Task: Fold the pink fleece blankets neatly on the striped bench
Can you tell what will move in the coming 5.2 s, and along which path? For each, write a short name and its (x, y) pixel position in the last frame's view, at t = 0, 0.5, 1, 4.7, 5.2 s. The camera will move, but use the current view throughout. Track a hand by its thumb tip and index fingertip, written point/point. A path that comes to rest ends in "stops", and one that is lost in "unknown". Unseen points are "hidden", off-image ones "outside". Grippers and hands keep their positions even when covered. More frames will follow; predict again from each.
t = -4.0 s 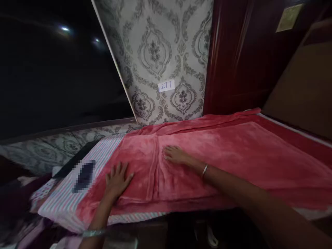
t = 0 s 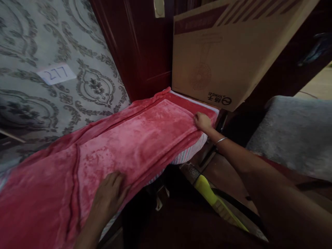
pink fleece blanket: (114, 158) (114, 155) (115, 157) (127, 154) (127, 154)
left hand: (124, 185)/(122, 179) (128, 183)/(132, 179) (133, 189)/(131, 171) (107, 155)/(103, 149) (104, 143)/(101, 139)

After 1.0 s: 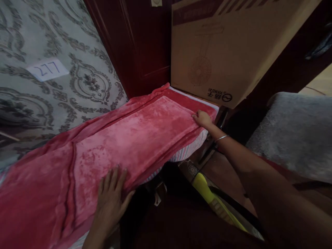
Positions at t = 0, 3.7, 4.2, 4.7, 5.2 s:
pink fleece blanket: (112, 156) (124, 152) (124, 152) (124, 152) (127, 150)
left hand: (129, 188)/(127, 170) (104, 153)/(100, 147) (101, 141)/(98, 137) stops

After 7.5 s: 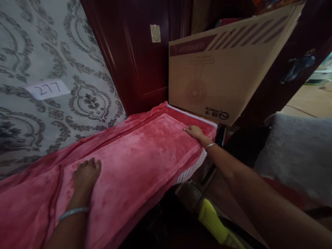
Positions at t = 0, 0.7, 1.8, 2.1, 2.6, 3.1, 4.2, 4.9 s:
left hand: (97, 160)/(94, 161) (127, 167)/(126, 157) (103, 168)/(99, 161) (102, 170)/(99, 162) (102, 172)/(100, 163) (94, 165)/(86, 161) stops
right hand: (184, 129)/(187, 130) (187, 130)/(190, 130) (183, 126)/(184, 123) (161, 121)/(161, 115) (162, 123)/(161, 120) (162, 124)/(162, 121) (106, 163)/(103, 156) (162, 121)/(163, 118)

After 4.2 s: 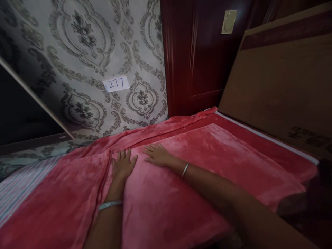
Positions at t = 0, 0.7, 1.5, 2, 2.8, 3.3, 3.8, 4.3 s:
pink fleece blanket: (158, 180) (158, 180) (158, 180) (158, 180) (158, 180) (155, 183) (149, 176) (148, 172)
left hand: (135, 157)/(129, 150) (133, 156)/(128, 150) (135, 153)/(128, 148) (182, 163)/(178, 150) (214, 191)/(212, 172) (215, 189)/(212, 171) (214, 190)/(212, 171) (220, 178)/(216, 163)
right hand: (145, 160)/(143, 151) (210, 128)/(210, 124) (234, 142)/(231, 135) (231, 142)/(227, 138) (233, 142)/(229, 138) (254, 144)/(253, 145) (252, 145)/(253, 148) (255, 150)/(256, 152)

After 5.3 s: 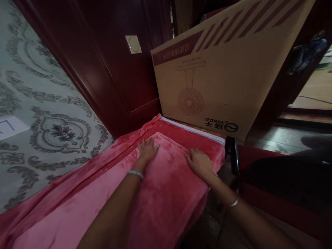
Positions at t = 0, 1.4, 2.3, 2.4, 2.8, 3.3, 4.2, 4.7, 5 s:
left hand: (160, 146)/(156, 140) (142, 157)/(143, 149) (134, 170)/(133, 160) (135, 171)/(133, 161) (143, 199)/(143, 182) (142, 198)/(143, 182) (143, 199)/(143, 182) (159, 176)/(160, 163) (168, 159)/(168, 149)
right hand: (186, 154)/(189, 154) (187, 155)/(190, 156) (188, 154)/(192, 153) (188, 154)/(192, 152) (188, 153)/(191, 151) (189, 148)/(189, 147) (174, 163)/(181, 150) (174, 163)/(180, 149) (174, 163)/(178, 149)

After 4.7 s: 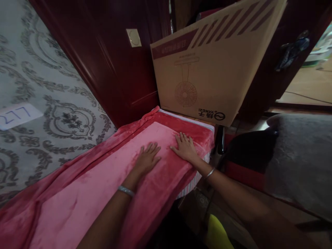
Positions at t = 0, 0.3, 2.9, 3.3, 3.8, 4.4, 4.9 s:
pink fleece blanket: (99, 194) (99, 194) hidden (122, 206) (103, 222) (95, 233) (91, 234)
left hand: (158, 156)/(159, 147) (166, 143)/(165, 136) outside/(115, 222) (110, 248)/(110, 223) outside/(74, 240) (88, 211)/(86, 190) unknown

